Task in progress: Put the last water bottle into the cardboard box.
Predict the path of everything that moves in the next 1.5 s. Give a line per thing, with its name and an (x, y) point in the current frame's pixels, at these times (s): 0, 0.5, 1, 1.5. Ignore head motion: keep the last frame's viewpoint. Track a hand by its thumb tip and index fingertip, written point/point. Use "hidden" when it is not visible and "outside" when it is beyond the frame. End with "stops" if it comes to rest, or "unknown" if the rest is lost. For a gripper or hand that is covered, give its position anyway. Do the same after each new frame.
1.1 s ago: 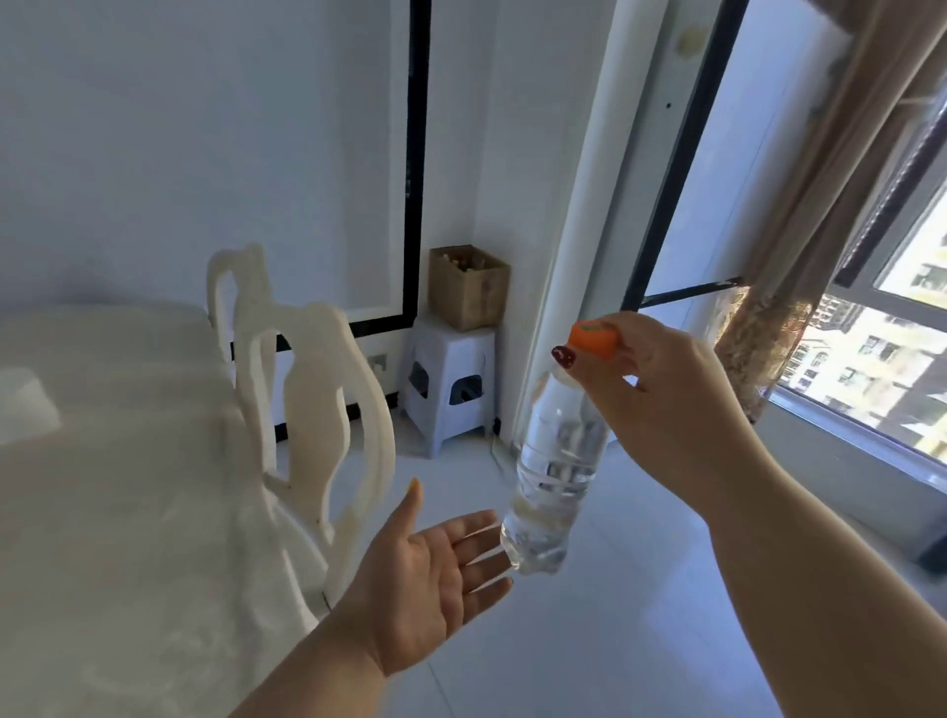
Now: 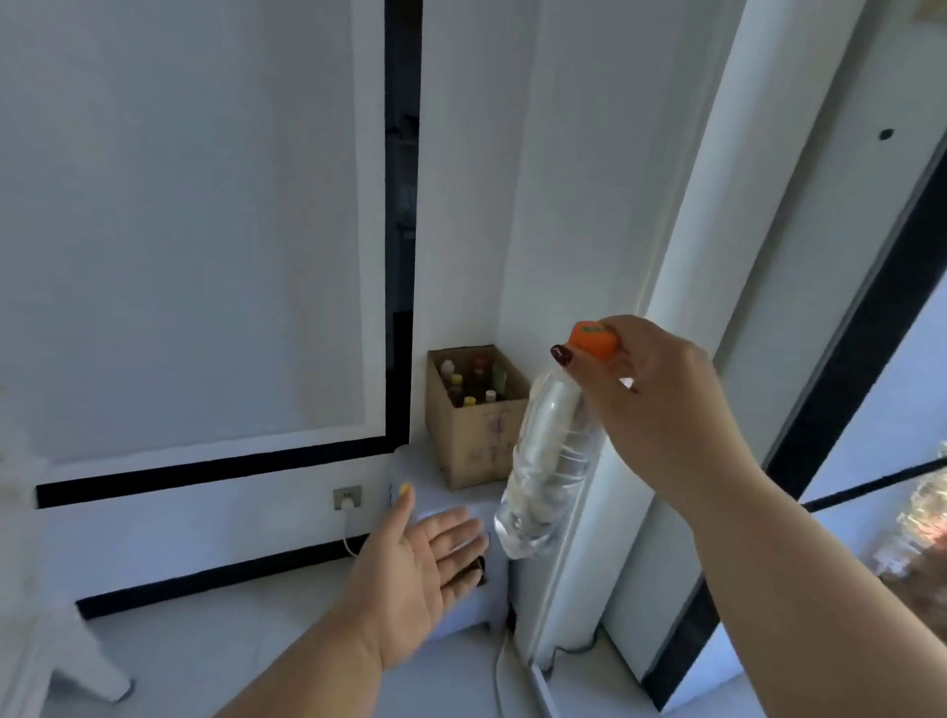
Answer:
clear water bottle with orange cap: (553, 444) (497, 304) (486, 324) (478, 380)
left hand: (414, 493)/(477, 517) (431, 338)/(462, 356) (440, 314)/(460, 332) (436, 336)/(456, 348)
right hand: (563, 348)/(570, 344) (500, 262)/(506, 263) (486, 304)/(490, 306) (475, 374)/(478, 370)

